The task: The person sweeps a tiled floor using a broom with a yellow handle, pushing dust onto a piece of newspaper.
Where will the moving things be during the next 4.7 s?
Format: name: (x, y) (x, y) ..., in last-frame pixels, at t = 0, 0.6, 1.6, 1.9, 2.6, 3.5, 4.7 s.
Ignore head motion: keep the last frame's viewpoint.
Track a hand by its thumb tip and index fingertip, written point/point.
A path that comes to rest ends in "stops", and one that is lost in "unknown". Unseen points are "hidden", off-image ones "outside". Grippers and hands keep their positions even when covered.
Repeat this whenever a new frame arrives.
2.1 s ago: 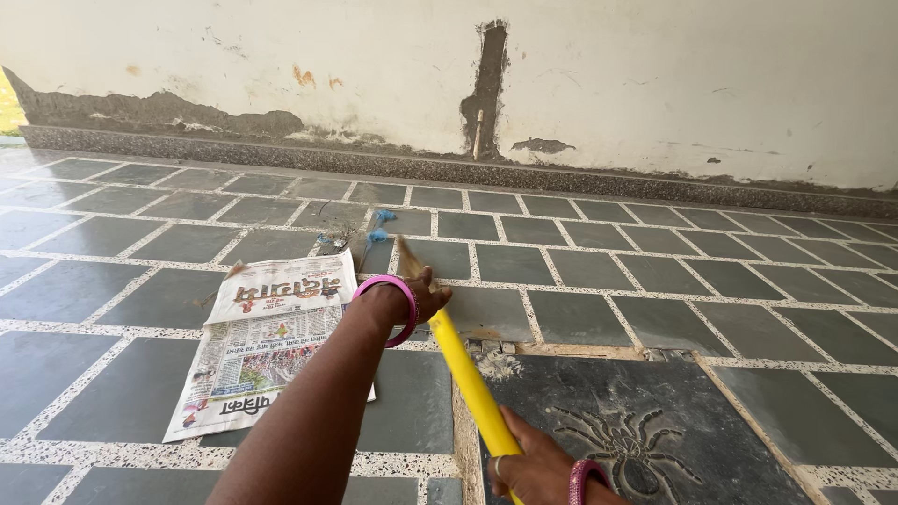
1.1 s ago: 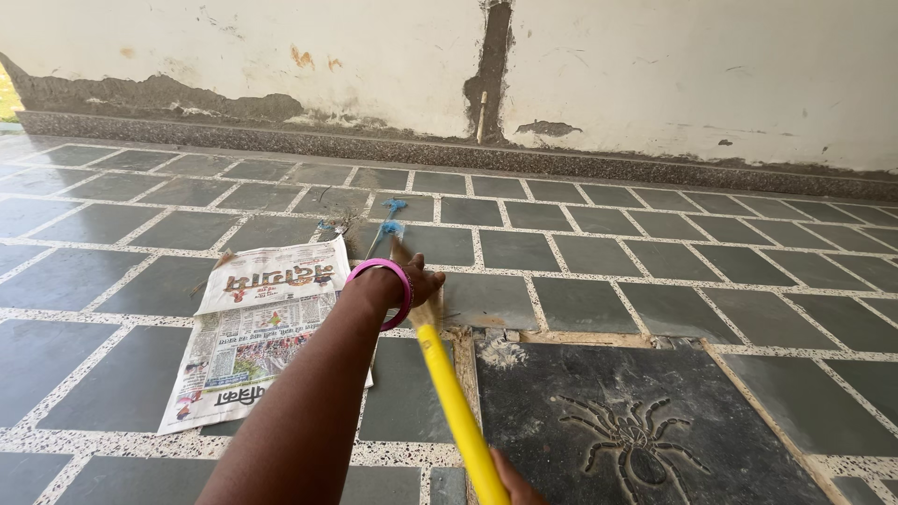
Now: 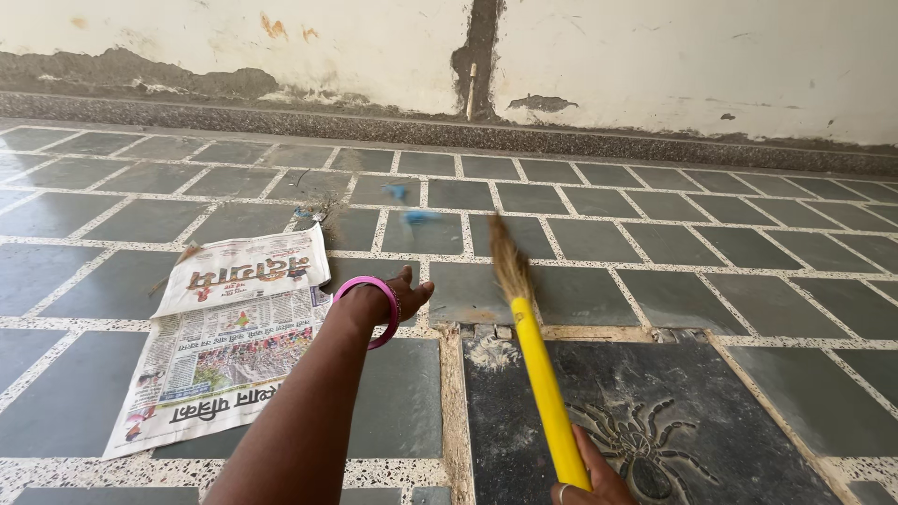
grass broom with yellow handle: (533, 344) (452, 320) (547, 305) (462, 303) (460, 297) (452, 293) (380, 262)
blue fluffy debris: (413, 210) (370, 209) (437, 188) (433, 182) (379, 183) (391, 176) (318, 169)
left hand: (426, 286)/(405, 268) (398, 286)/(376, 269) (390, 298)/(367, 284) (382, 308)/(362, 293) (392, 297)/(372, 282) (399, 296)/(378, 282) (377, 300)/(359, 287)
right hand: (558, 481)/(570, 427) (523, 473)/(521, 387) (534, 386)/(546, 352) (482, 406)/(502, 347) (459, 368)/(475, 330) (457, 372)/(474, 323) (404, 341)/(416, 291)

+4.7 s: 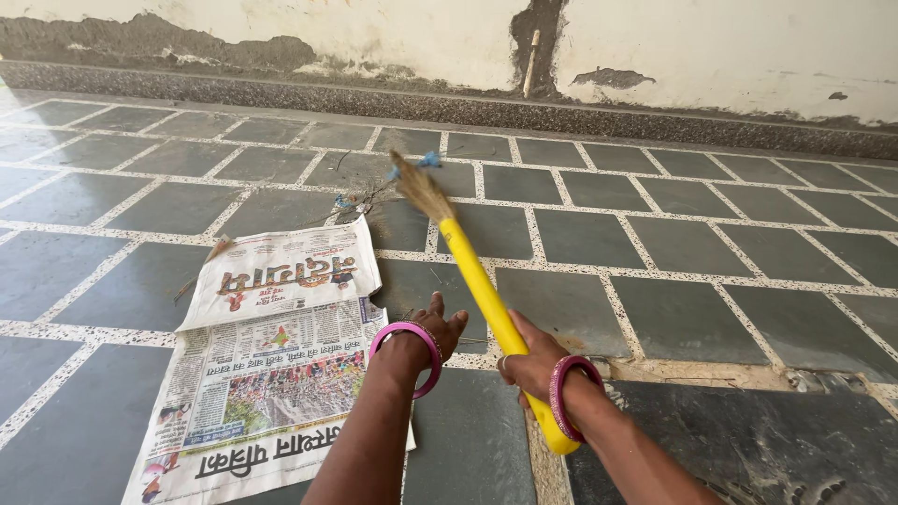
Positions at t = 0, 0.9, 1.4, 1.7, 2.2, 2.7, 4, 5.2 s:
grass broom with yellow handle: (473, 274) (492, 262) (466, 264) (526, 252) (490, 240) (476, 247) (505, 263) (433, 249)
folded newspaper: (274, 351) (274, 351) (274, 351) (274, 351) (274, 351) (274, 351) (274, 351) (325, 282)
blue fluffy debris: (424, 163) (406, 166) (428, 165) (473, 157) (394, 156) (446, 143) (482, 134) (407, 137)
left hand: (460, 314)/(435, 295) (462, 296)/(436, 278) (479, 268)/(448, 256) (478, 264)/(447, 248) (443, 275)/(417, 255) (465, 263)/(434, 244) (477, 274)/(453, 256) (430, 278)/(407, 266)
right hand: (508, 377)/(513, 309) (506, 354)/(511, 307) (508, 356)/(503, 301) (529, 328)/(531, 299) (523, 317)/(522, 265) (494, 315)/(489, 275) (511, 351)/(525, 305) (458, 325)/(466, 272)

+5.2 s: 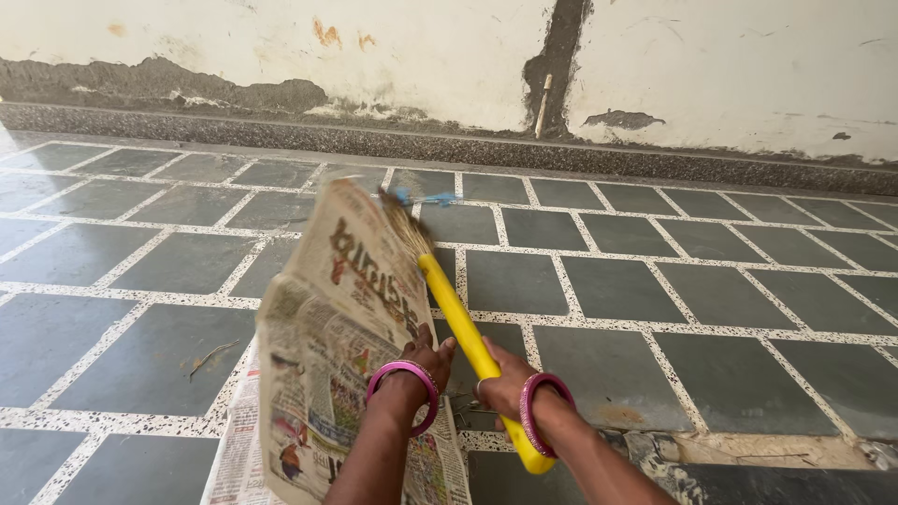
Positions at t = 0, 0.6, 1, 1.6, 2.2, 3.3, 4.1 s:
grass broom with yellow handle: (453, 311) (452, 295) (456, 282) (457, 341) (458, 366) (473, 345) (473, 342)
folded newspaper: (344, 358) (340, 366) (349, 380) (375, 386) (372, 404) (391, 412) (376, 404)
blue fluffy debris: (427, 198) (441, 185) (408, 192) (421, 210) (393, 219) (405, 221) (427, 218)
left hand: (448, 340)/(421, 324) (420, 340)/(392, 326) (443, 343)/(420, 332) (451, 341)/(445, 322) (449, 327)/(433, 322) (496, 357)/(485, 374) (497, 349)/(486, 370)
right hand: (483, 398)/(487, 335) (462, 365)/(467, 314) (471, 359)/(474, 312) (475, 416)/(480, 352) (473, 447)/(477, 374) (497, 450)/(492, 376) (489, 452)/(488, 383)

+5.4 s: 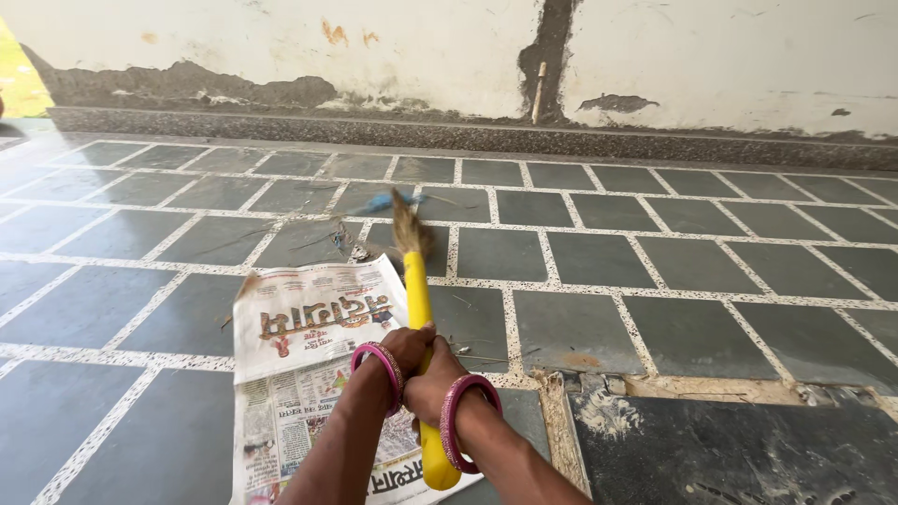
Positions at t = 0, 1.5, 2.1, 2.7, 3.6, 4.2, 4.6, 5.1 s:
grass broom with yellow handle: (418, 309) (382, 322) (417, 337) (596, 348) (679, 439) (774, 486) (637, 464) (722, 494)
blue fluffy debris: (386, 202) (310, 196) (387, 212) (494, 207) (632, 229) (618, 255) (615, 260) (651, 268)
long thin broom straw: hidden hidden hidden hidden hidden (501, 252) (537, 269) (560, 256)
left hand: (432, 323)/(432, 350) (411, 350)/(402, 363) (446, 357)/(439, 382) (607, 315)/(585, 328) (597, 324)/(565, 338) (583, 325)/(551, 340) (550, 308)/(532, 327) (567, 300)/(538, 318)
right hand: (410, 395)/(425, 341) (343, 433)/(364, 373) (380, 458)/(405, 391) (615, 457)/(618, 399) outside/(723, 502) outside outside outside

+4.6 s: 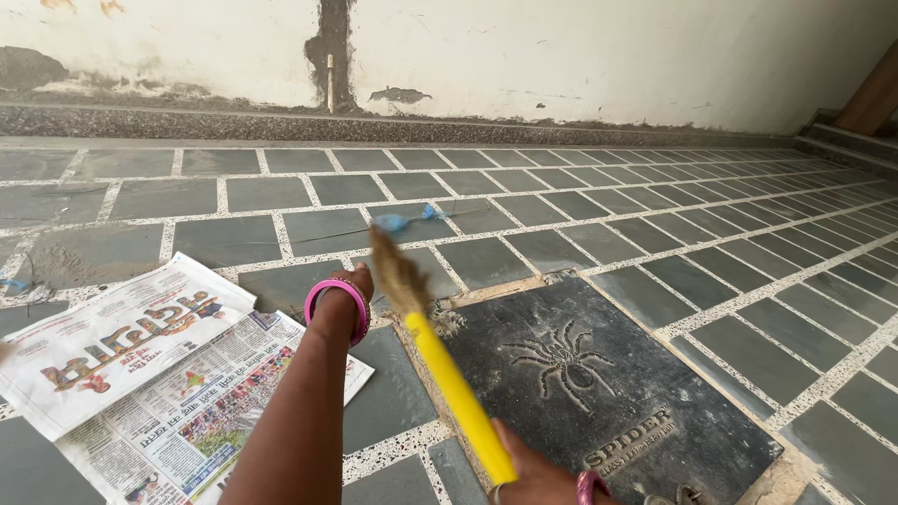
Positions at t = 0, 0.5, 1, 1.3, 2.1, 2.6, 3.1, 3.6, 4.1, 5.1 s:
grass broom with yellow handle: (438, 362) (484, 356) (411, 377) (355, 399) (295, 300) (287, 265) (314, 287) (362, 300) (372, 310) (470, 272)
blue fluffy debris: (403, 219) (425, 219) (405, 227) (280, 237) (14, 144) (57, 193) (69, 230) hidden hidden (113, 286)
long thin broom straw: (344, 234) (361, 219) (347, 219) (216, 226) hidden hidden outside outside outside outside
left hand: (361, 268)/(349, 288) (373, 258)/(353, 279) (371, 250)/(358, 272) (354, 247)/(344, 270) (284, 265)/(267, 294) (314, 262)/(310, 280) (304, 260)/(304, 280) (109, 281)/(126, 297) (91, 297)/(117, 309) (23, 328)/(50, 323)
right hand: (498, 492)/(498, 416) (517, 469)/(528, 397) (450, 495)/(458, 422) (430, 495)/(429, 420) (453, 431)/(440, 382) (350, 337)/(343, 286) (346, 334)/(333, 274) (434, 328)/(381, 275) (417, 329)/(351, 279) (513, 304)/(472, 250)

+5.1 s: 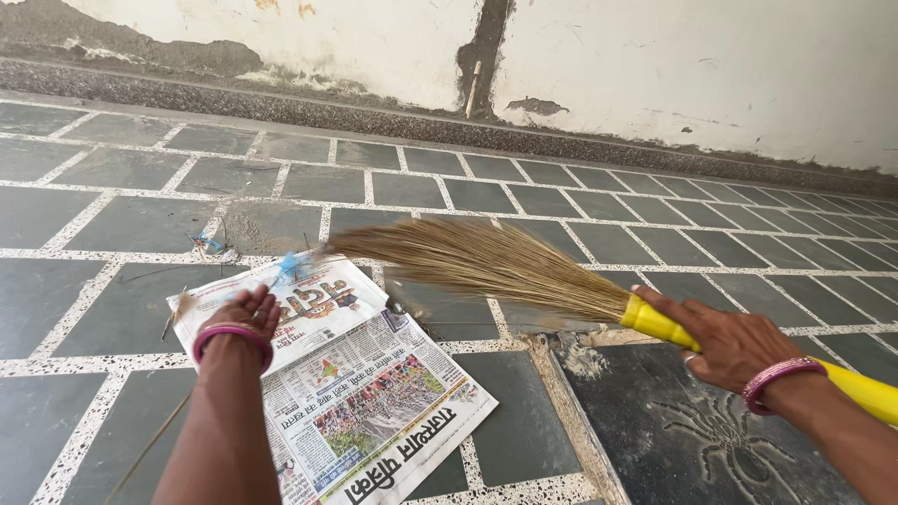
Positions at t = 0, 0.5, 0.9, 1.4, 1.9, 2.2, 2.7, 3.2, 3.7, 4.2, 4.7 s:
grass broom with yellow handle: (638, 314) (634, 337) (649, 309) (675, 331) (743, 366) (742, 348) (713, 341) (674, 351) (719, 331) (762, 369) (792, 342)
blue fluffy debris: (292, 268) (295, 318) stops
left hand: (229, 294)/(245, 292) (251, 291)/(257, 305) (255, 295)/(258, 294) (358, 330)/(342, 339) (410, 340)/(416, 335) (425, 344)/(433, 337) (425, 346)/(435, 335) (422, 345)/(435, 331) (424, 346)/(439, 329) (417, 353)/(432, 329) (419, 355)/(434, 332)
right hand: (691, 362)/(646, 290) (693, 369)/(633, 311) (703, 363)/(665, 288) (737, 390)/(692, 313) (825, 393)/(755, 348) (813, 385)/(764, 334) (768, 361)/(711, 321) (714, 370)/(664, 327) (780, 348)/(711, 307) (821, 386)/(754, 342) (858, 364)/(802, 323)

